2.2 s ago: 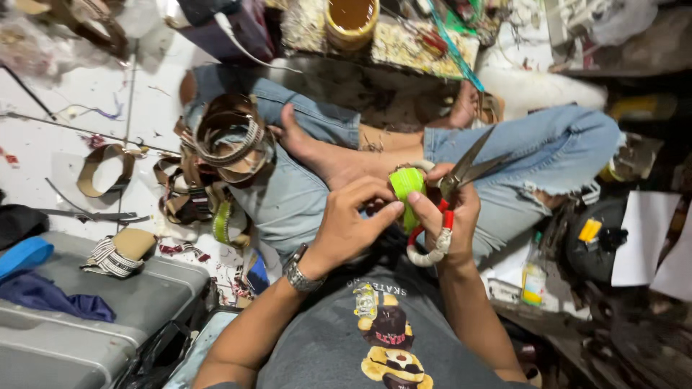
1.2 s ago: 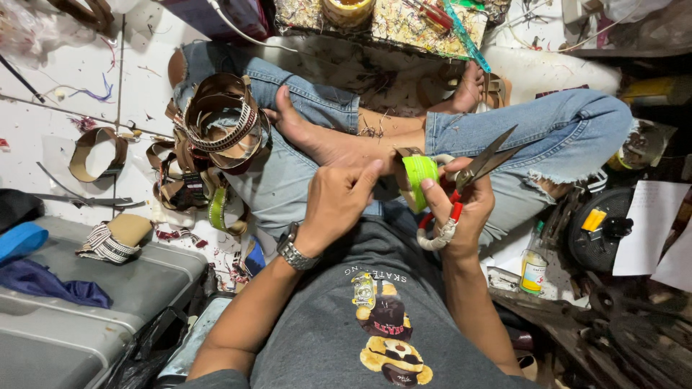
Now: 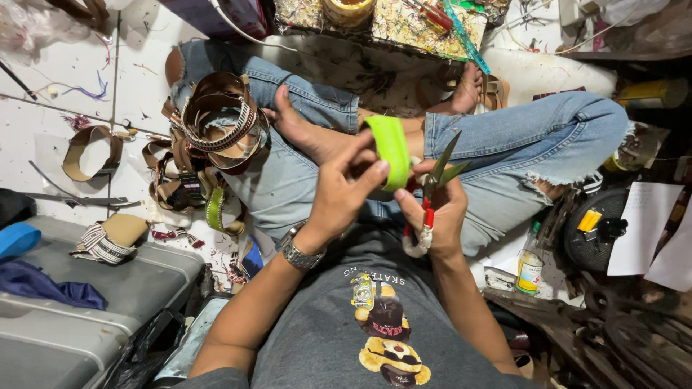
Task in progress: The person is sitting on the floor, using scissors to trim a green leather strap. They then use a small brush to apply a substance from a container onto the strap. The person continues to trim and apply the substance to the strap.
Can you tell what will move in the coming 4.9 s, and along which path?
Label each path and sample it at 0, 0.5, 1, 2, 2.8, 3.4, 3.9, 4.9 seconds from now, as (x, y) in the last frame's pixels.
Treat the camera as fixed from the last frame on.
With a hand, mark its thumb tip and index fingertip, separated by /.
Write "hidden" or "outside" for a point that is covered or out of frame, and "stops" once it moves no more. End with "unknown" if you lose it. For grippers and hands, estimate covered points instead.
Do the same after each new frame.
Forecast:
green and brown strap loop: (390, 150) (389, 150) (365, 129) (368, 134) (366, 133) (366, 133) (364, 132) (374, 150)
scissors with red and white handles: (430, 191) (438, 186) (418, 197) (402, 203) stops
left hand: (382, 164)/(375, 131) (392, 166)/(383, 138) (367, 150)/(344, 113) (371, 152)/(351, 113) (368, 153)/(347, 116) (368, 154)/(346, 116) (366, 153)/(345, 116) (380, 169)/(362, 130)
right hand: (396, 190)/(417, 167) (401, 185)/(423, 159) (390, 201)/(402, 173) (383, 206)/(388, 186) (390, 205)/(385, 191) (383, 206)/(383, 184) (377, 207)/(384, 184) (374, 201)/(386, 179)

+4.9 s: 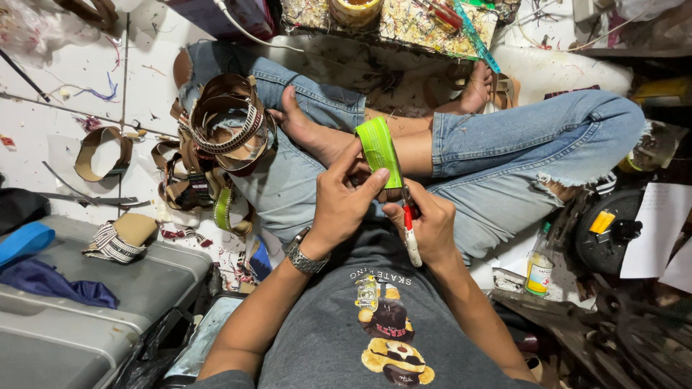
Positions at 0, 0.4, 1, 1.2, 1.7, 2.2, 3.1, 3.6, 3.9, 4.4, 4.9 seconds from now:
green and brown strap loop: (379, 152) (385, 156) (376, 158) (369, 153) (361, 141) (369, 149) (363, 148) (367, 155) (372, 158) stops
scissors with red and white handles: (407, 204) (410, 205) (417, 201) (414, 205) (402, 210) (400, 208) (424, 199) (400, 209) (400, 205) (414, 197) (415, 199)
left hand: (386, 171)/(368, 132) (393, 176)/(376, 136) (379, 159)/(369, 127) (374, 148)/(357, 117) (371, 153)/(355, 124) (377, 159)/(358, 124) (369, 157)/(350, 124) (368, 155)/(355, 127) (376, 163)/(364, 134) (380, 164)/(365, 130) (370, 146)/(366, 127)
right hand: (380, 204)/(392, 181) (384, 203)/(395, 182) (393, 202)/(396, 198) (390, 203)/(396, 198) (381, 213)/(387, 197) (376, 208)/(389, 192) (409, 198)/(400, 184) (382, 212)/(384, 197) (378, 203)/(389, 192) (399, 191)/(397, 178) (393, 198)/(397, 196)

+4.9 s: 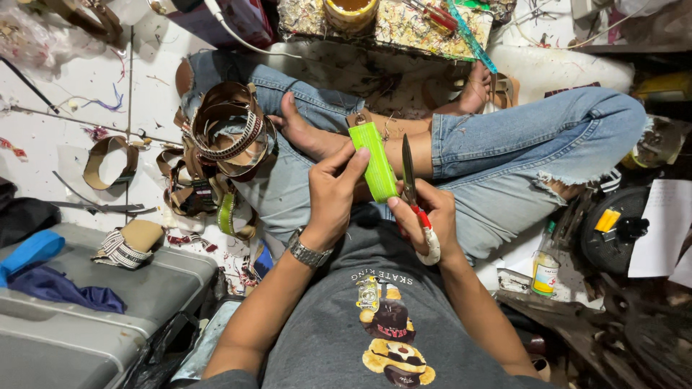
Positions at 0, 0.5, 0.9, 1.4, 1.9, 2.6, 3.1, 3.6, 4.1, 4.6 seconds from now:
green and brown strap loop: (373, 159) (365, 151) (372, 160) (371, 161) (358, 152) (380, 177) (407, 206) (390, 160) (390, 164) (359, 136)
scissors with red and white handles: (413, 200) (403, 201) (400, 202) (401, 201) (437, 185) (421, 201) (456, 191) (445, 183) (426, 190) (405, 205)
left hand: (367, 148)/(363, 130) (363, 154)/(356, 137) (368, 163)/(368, 151) (372, 159)/(368, 143) (347, 149)/(348, 135) (353, 156)/(363, 167) (390, 206)/(401, 205) (393, 191)/(391, 151) (396, 178)/(395, 169) (370, 155)/(359, 130)
right hand: (392, 199)/(395, 197) (383, 201)/(389, 181) (378, 203)/(391, 192) (379, 200)/(393, 193) (430, 178)/(411, 177) (399, 206)/(400, 202) (429, 195)/(437, 197) (419, 177)/(417, 166) (398, 186)/(403, 186) (384, 205)/(391, 187)

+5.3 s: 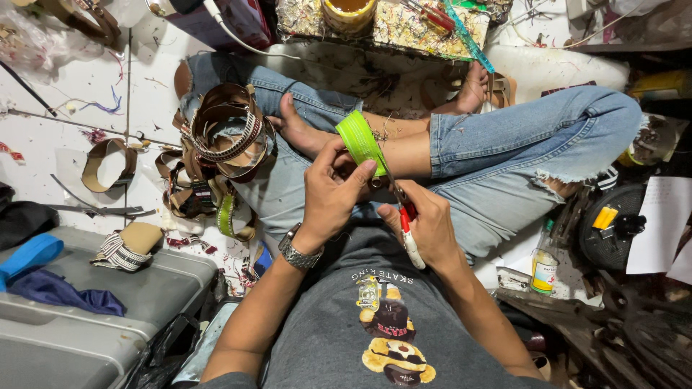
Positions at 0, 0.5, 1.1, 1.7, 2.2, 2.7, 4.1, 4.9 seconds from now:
green and brown strap loop: (362, 144) (362, 146) (368, 153) (378, 152) (363, 143) (364, 145) (375, 158) (381, 168)
scissors with red and white handles: (401, 204) (402, 205) (402, 205) (418, 191) (413, 198) (401, 206) (402, 203) (419, 188)
left hand: (373, 160)/(361, 136) (372, 162)/(361, 138) (379, 170)/(368, 143) (384, 177)/(365, 139) (361, 158)/(331, 115) (367, 161)/(333, 120) (375, 172)/(347, 132) (383, 178)/(373, 145)
right hand: (380, 207)/(390, 192) (378, 204)/(393, 199) (380, 203)/(393, 196) (393, 189)/(392, 182) (390, 195)/(393, 174) (378, 207)/(390, 193) (381, 202)/(395, 192) (394, 187)/(396, 181)

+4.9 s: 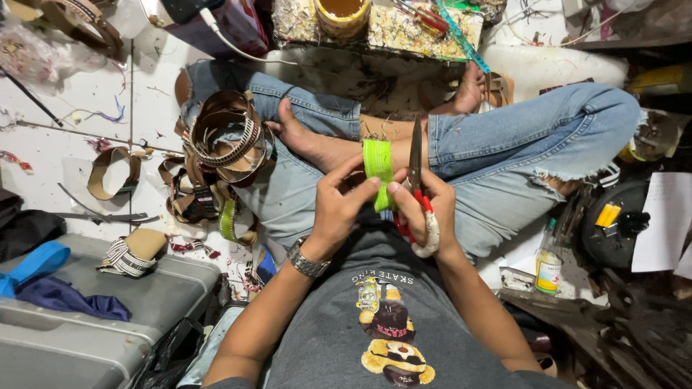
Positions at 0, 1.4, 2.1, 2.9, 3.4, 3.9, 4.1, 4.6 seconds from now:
green and brown strap loop: (377, 170) (364, 146) (384, 162) (358, 148) (364, 156) (365, 157) (365, 159) (372, 163)
scissors with red and white handles: (415, 189) (404, 201) (440, 161) (414, 219) (400, 209) (399, 210) (399, 209) (414, 194)
left hand: (380, 179)/(369, 147) (370, 167)/(340, 131) (388, 184)/(371, 144) (356, 158)/(332, 124) (364, 166)/(339, 134) (365, 168)/(340, 137) (365, 168)/(341, 136) (374, 170)/(361, 148)
right hand: (391, 188)/(393, 182) (382, 203)/(388, 190) (398, 166)/(410, 142) (391, 224)/(394, 205) (378, 213)/(389, 200) (376, 210)/(391, 202) (374, 208)/(391, 201) (390, 188)/(394, 175)

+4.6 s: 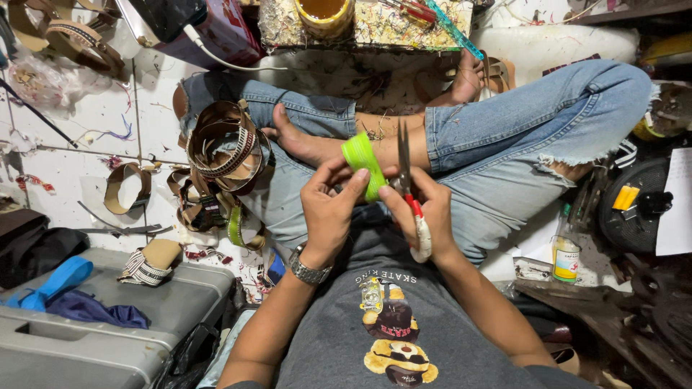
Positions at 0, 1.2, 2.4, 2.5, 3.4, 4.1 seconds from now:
green and brown strap loop: (363, 163) (346, 159) (361, 172) (361, 173) (366, 179) (337, 171)
scissors with red and white handles: (408, 191) (403, 219) (396, 211) (397, 210) (397, 210) (431, 188)
left hand: (365, 170)/(352, 149) (341, 155)/(312, 125) (359, 169)/(336, 140) (359, 167)/(336, 139) (368, 174)/(348, 144) (339, 165)/(321, 139)
right hand: (382, 187)/(386, 173) (377, 223)/(384, 206) (372, 213)/(391, 204) (370, 213)/(389, 203) (373, 210)/(386, 199) (420, 181)/(410, 192)

